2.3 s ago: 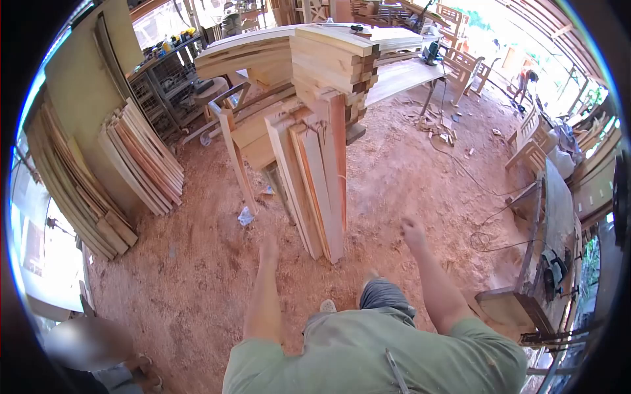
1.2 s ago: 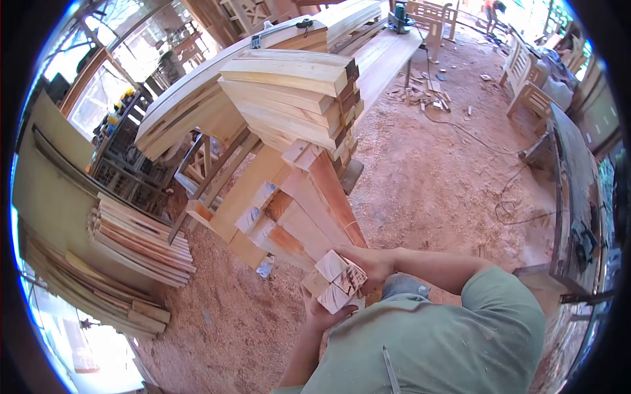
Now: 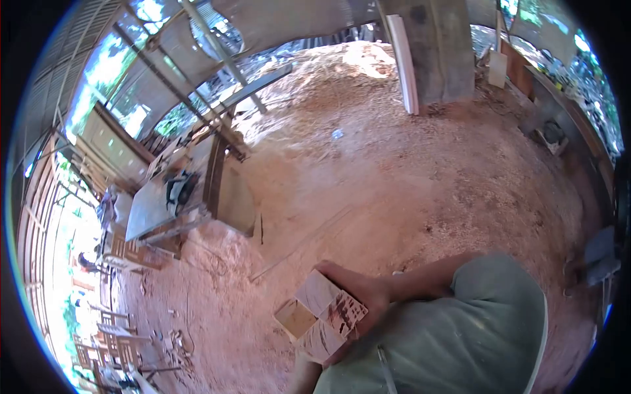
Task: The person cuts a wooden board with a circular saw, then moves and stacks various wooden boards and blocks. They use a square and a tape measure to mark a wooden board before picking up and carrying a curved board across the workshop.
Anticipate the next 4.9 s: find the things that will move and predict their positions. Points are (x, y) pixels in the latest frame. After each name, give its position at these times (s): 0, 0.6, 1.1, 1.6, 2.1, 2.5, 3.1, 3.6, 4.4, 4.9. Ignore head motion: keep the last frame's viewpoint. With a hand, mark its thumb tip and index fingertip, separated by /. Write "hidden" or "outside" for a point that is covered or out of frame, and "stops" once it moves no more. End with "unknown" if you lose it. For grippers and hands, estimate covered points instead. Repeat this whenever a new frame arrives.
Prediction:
bundle of four square wooden beams: (320, 317) (416, 103) (456, 75) (435, 41) (412, 28) (410, 31) (403, 34) (403, 36) (404, 39) (405, 49)
left hand: (328, 318)/(331, 300) (399, 121)/(395, 91) (443, 64)/(438, 54) (433, 36)/(426, 33) (415, 23)/(410, 26) (414, 37)/(409, 31) (404, 35)/(398, 31) (403, 35)/(393, 33) (400, 34)/(397, 33) (425, 105)/(423, 112)
right hand: (355, 339)/(311, 278) (424, 104)/(430, 85) (484, 73)/(481, 78) (455, 37)/(450, 39) (423, 17)/(420, 17) (419, 31)/(413, 26) (407, 34)/(404, 26) (405, 32)/(404, 30) (405, 37)/(402, 34) (456, 78)/(456, 82)

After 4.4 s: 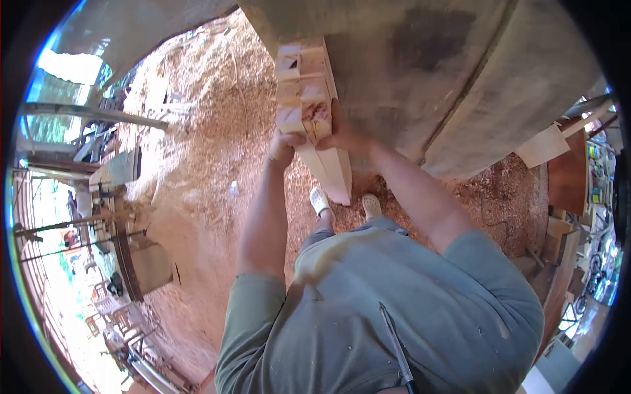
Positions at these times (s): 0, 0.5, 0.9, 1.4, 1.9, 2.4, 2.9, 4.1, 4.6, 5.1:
bundle of four square wooden beams: (317, 143) (337, 134) stops
left hand: (300, 140)/(306, 112) (304, 285)/(299, 288) (330, 326)/(334, 327) (314, 330)/(316, 327) (278, 353)/(279, 350) (319, 373)/(323, 368) outside outside outside outside
right hand: (318, 145)/(332, 97) (422, 217)/(423, 216) (368, 209)/(370, 204) (291, 355)/(290, 351) (270, 367)/(271, 366) (211, 306)/(214, 299) (204, 364)/(205, 360) outside outside outside

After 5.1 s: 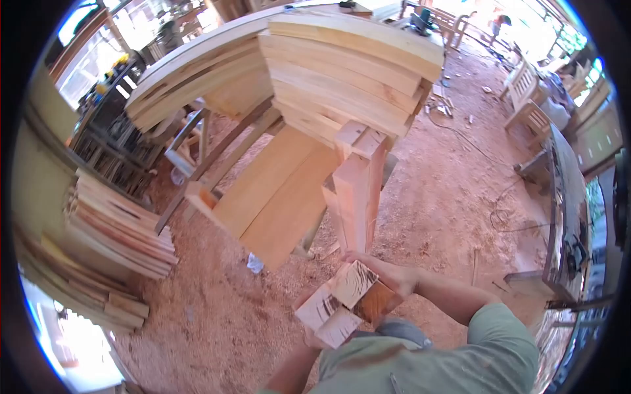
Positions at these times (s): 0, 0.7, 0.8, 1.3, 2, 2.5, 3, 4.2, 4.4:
bundle of four square beams, one orange-ended: (347, 300) (396, 329) (410, 336) (445, 357) outside outside hidden hidden hidden
left hand: (308, 292)/(340, 288) (393, 387)/(414, 383) outside outside unknown
right hand: (381, 315)/(349, 258) outside/(486, 358) outside/(493, 384) outside unknown

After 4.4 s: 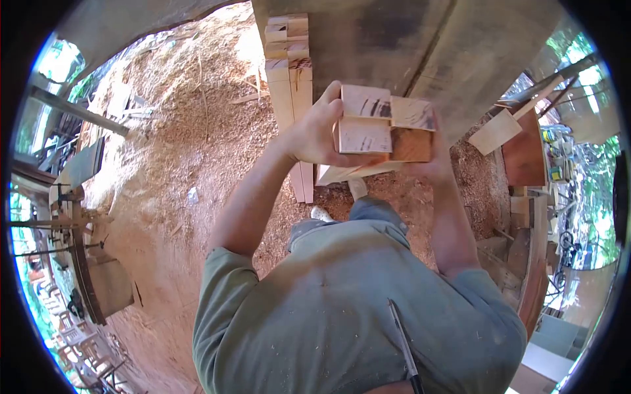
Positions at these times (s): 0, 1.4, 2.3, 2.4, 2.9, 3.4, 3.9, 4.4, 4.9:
bundle of four square beams, one orange-ended: (383, 133) (322, 98) (336, 96) stops
left hand: (361, 160)/(363, 108) (321, 41)/(311, 33) (348, 307)/(352, 309) (343, 309)/(347, 311) (331, 344)/(333, 342) (285, 361)/(291, 359) (307, 375)/(314, 370) outside/(275, 393) outside
right hand: (406, 172)/(423, 104) (348, 59)/(351, 45) (388, 181)/(386, 177) (393, 187)/(393, 181) (333, 239)/(330, 228) (288, 232)/(291, 227) (186, 384)/(185, 381) (187, 352)/(189, 348) (173, 384)/(174, 381)

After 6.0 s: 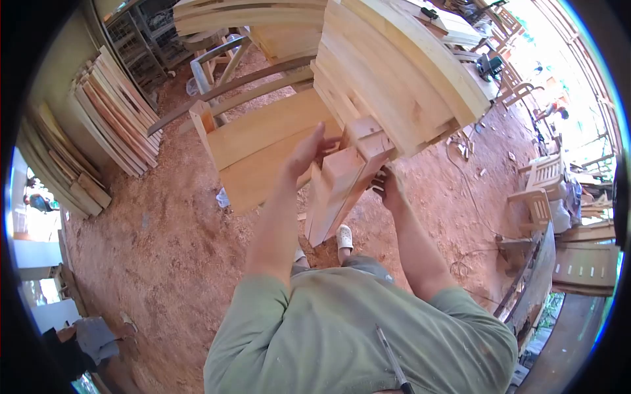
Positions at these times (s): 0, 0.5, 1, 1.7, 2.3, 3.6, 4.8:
bundle of four uneven-length pinkish beams: (343, 179) (342, 196) (377, 244) (373, 264) (345, 261) outside outside
left hand: (322, 126)/(339, 141) (332, 154)/(342, 174) (358, 204)/(369, 205) (338, 242)/(347, 240) (296, 299)/(306, 287) outside outside
right hand: (384, 167)/(378, 167) (374, 182)/(365, 188) (371, 200)/(357, 211) unknown

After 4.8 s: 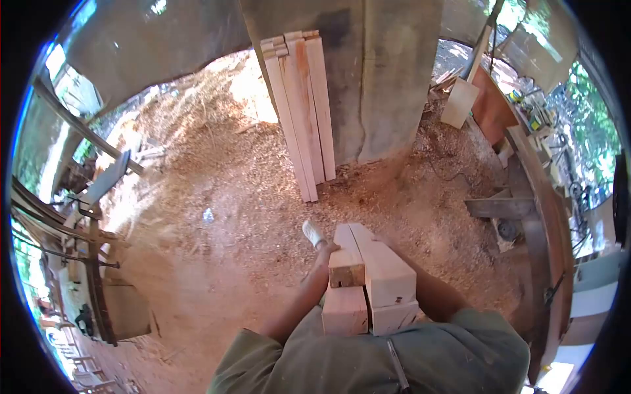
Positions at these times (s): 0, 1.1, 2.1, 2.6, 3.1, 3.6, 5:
bundle of four uneven-length pinkish beams: (365, 276) (335, 162) (309, 112) (314, 116) (314, 116) hidden hidden
left hand: (338, 244)/(346, 246) (306, 121)/(316, 123) (289, 92)/(279, 98) (300, 130)/(293, 147) (380, 284)/(384, 288) (361, 312)/(367, 310) outside
right hand: (371, 233)/(361, 238) (330, 130)/(323, 136) (332, 97)/(330, 110) (346, 131)/(348, 135) (321, 172)/(324, 174) (271, 248)/(274, 242) outside

